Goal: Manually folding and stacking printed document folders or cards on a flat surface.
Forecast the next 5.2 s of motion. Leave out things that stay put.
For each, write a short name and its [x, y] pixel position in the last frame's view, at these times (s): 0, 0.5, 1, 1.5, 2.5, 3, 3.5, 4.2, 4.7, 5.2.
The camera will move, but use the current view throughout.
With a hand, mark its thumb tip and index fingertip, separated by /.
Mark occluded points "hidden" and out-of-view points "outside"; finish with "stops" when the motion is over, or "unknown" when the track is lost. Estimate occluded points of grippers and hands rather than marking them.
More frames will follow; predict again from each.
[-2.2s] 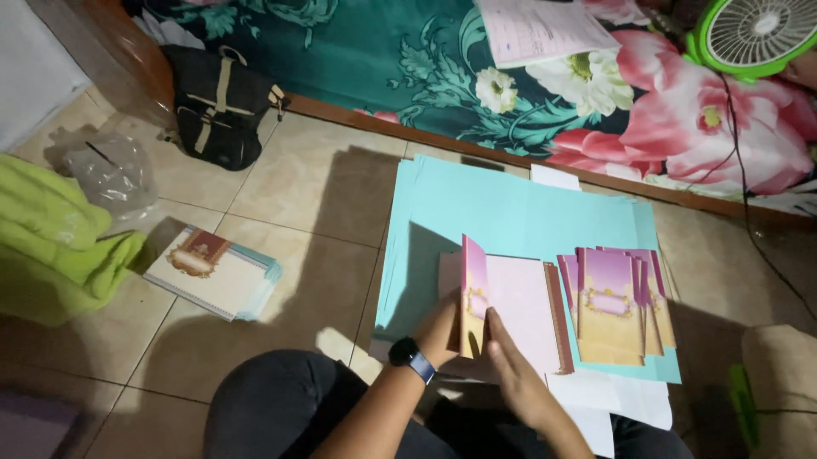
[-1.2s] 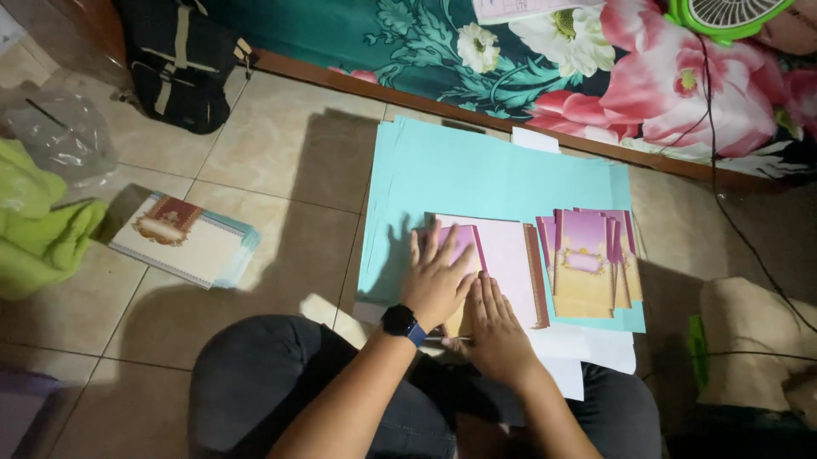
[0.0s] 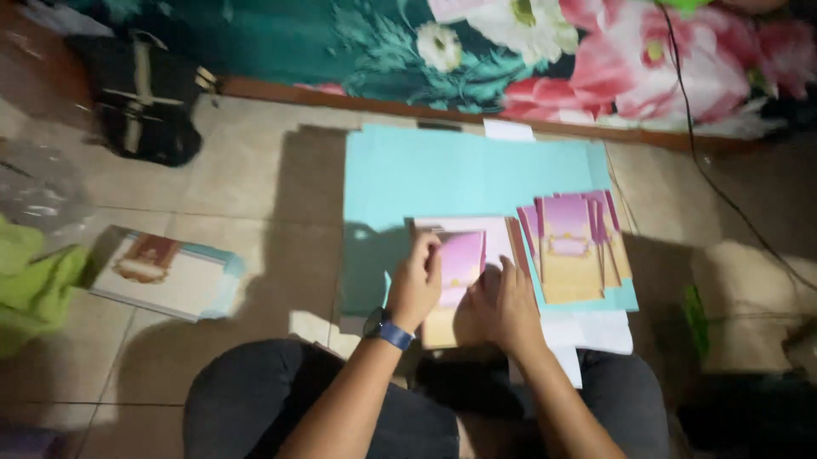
purple and gold folding card: [456, 287] [576, 252] [568, 258] [568, 258] [568, 258] [568, 258] [568, 258] [568, 258] hidden hidden
purple and gold folding card: [495, 249] [495, 249] [495, 249] [470, 263] [441, 266] [435, 275] [437, 273] [445, 276] [580, 247] [569, 250]
left hand: [439, 254]/[440, 244] [492, 311]/[478, 265] [486, 305]/[468, 265] [473, 301]/[463, 269] [432, 252]/[421, 220] [437, 261]/[427, 221] [453, 279]/[450, 248] [457, 325]/[463, 300] [490, 322]/[488, 275] [483, 305]/[476, 272]
right hand: [470, 289]/[500, 257] [601, 264]/[615, 251] [513, 293]/[517, 279] [528, 280]/[531, 265] [462, 315]/[455, 287] [457, 321]/[444, 292] [454, 259]/[449, 226] [494, 328]/[491, 311] [604, 280]/[612, 255] [512, 288]/[529, 275]

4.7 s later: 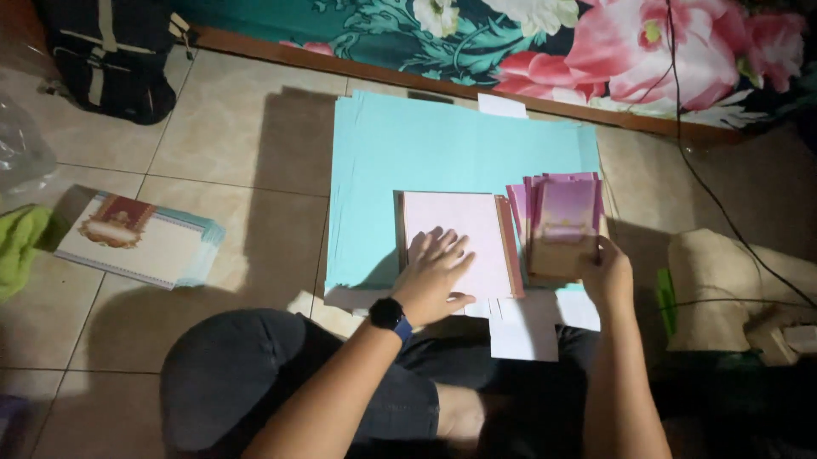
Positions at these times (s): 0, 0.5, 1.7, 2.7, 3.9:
purple and gold folding card: [458, 242] [458, 242] [458, 242] [444, 245] [421, 242]
left hand: [474, 301]/[475, 254] [469, 283]/[463, 251] [447, 269]/[445, 247] [441, 273]/[444, 250] [421, 218]/[404, 221]
right hand: [584, 263]/[594, 239] [497, 268]/[513, 256] [491, 265]/[508, 253] [500, 249]/[506, 246] [438, 291]/[446, 253]

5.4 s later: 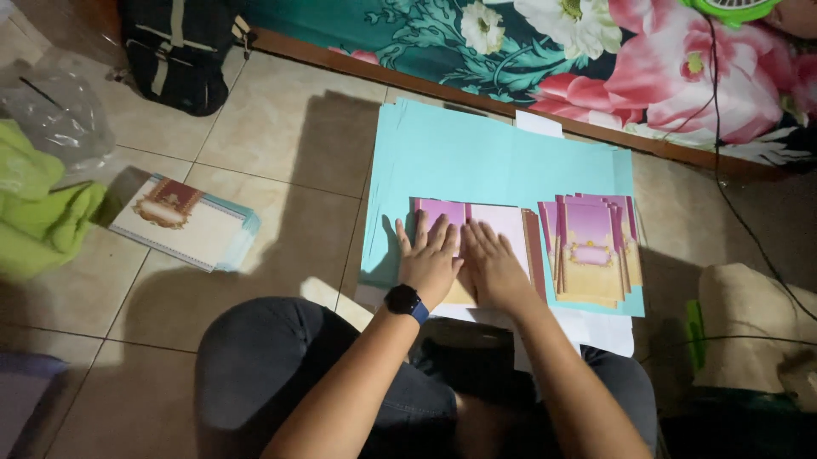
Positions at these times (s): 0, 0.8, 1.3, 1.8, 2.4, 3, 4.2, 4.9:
purple and gold folding card: [444, 250] [449, 254] [486, 245] [591, 243] stops
purple and gold folding card: [506, 242] [506, 242] [506, 242] [506, 242] [506, 242] [500, 244] [443, 246] [458, 235]
left hand: [457, 255]/[457, 227] [442, 244]/[415, 192] [459, 231]/[449, 203] [502, 307]/[502, 264] [506, 291]/[494, 248] [501, 278]/[488, 243] [446, 253]/[447, 225] [446, 248]/[451, 205]
right hand: [455, 250]/[456, 218] [471, 296]/[473, 278] [491, 266]/[496, 268] [605, 258]/[640, 245] [521, 269]/[539, 258] [535, 263]/[548, 262] [466, 265]/[464, 226] [478, 278]/[476, 268]

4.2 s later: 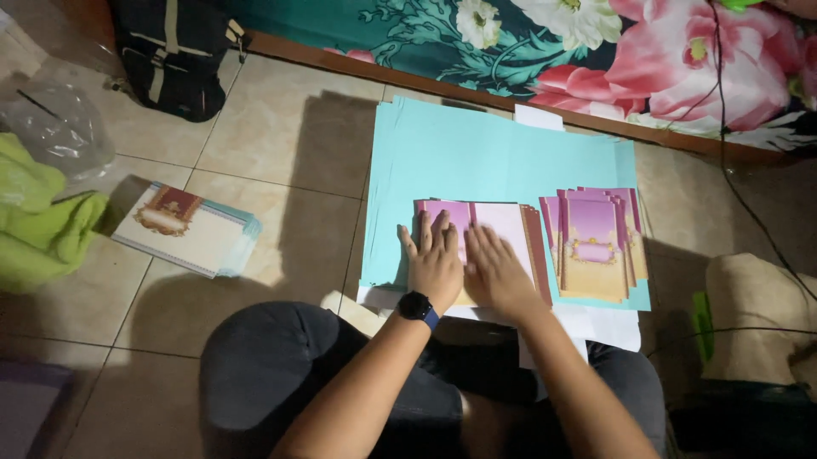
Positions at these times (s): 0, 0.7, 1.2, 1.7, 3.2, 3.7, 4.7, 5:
purple and gold folding card: [447, 249] [466, 236] [596, 243] [577, 243] [577, 243] [577, 243] [577, 243] hidden
purple and gold folding card: [507, 236] [507, 236] [507, 236] [507, 244] [449, 247] [453, 250] [503, 242] [603, 239]
left hand: [450, 255]/[451, 227] [451, 251]/[454, 207] [510, 310]/[504, 256] [509, 304]/[498, 251] [465, 245]/[472, 222] [460, 251]/[461, 220] [483, 253]/[483, 219] [503, 301]/[490, 241]
right hand: [471, 267]/[468, 228] [483, 279]/[481, 269] [625, 264]/[647, 257] [537, 280]/[547, 258] [456, 298]/[465, 266] [463, 250]/[464, 203] [541, 268]/[542, 249] [628, 265]/[647, 249]

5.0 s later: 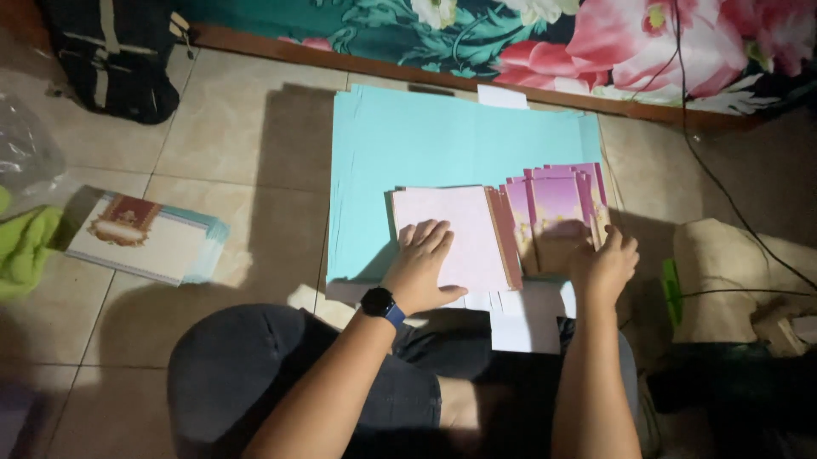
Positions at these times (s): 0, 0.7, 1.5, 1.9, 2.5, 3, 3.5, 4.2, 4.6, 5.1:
purple and gold folding card: [452, 237] [452, 237] [438, 244] [420, 240] [421, 241] [416, 243] [433, 240] [411, 243] [394, 241] [369, 234]
left hand: [466, 293]/[451, 233] [456, 278]/[445, 237] [449, 274]/[445, 247] [424, 259]/[421, 247] [442, 231]/[430, 245] [429, 237]/[428, 236] [440, 237]/[420, 226] [394, 235]/[409, 190] [380, 213]/[382, 198] [361, 171]/[379, 203]
right hand: [588, 247]/[605, 230] [487, 257]/[505, 253] [508, 246]/[511, 234] [446, 270]/[445, 262] [438, 277]/[448, 262] [461, 279]/[507, 220] [440, 281]/[464, 242] [441, 296]/[431, 263] [440, 297]/[416, 261] [437, 295]/[418, 262]

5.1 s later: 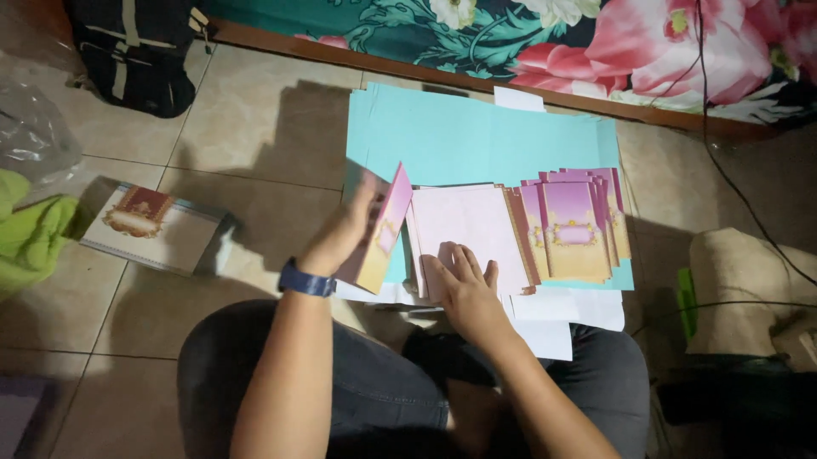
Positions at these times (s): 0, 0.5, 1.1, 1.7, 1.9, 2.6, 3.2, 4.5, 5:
purple and gold folding card: [380, 229] [449, 231] [459, 230] [432, 238] [430, 235] [442, 230] [575, 224] [570, 219] [570, 219]
left hand: [374, 165]/[392, 197] [433, 242]/[422, 220] [446, 241]/[430, 204] [436, 246]/[438, 216] [434, 245]/[438, 216] [444, 236]/[428, 198] [440, 250]/[438, 215] [430, 249]/[422, 212] [451, 275]/[442, 231]
right hand: [448, 292]/[430, 258] [481, 264]/[493, 225] [475, 266]/[502, 222] [450, 247]/[453, 211] [443, 217]/[458, 188] [449, 250]/[464, 237] [602, 222]/[602, 213] [490, 239]/[504, 209] [495, 261]/[500, 253]

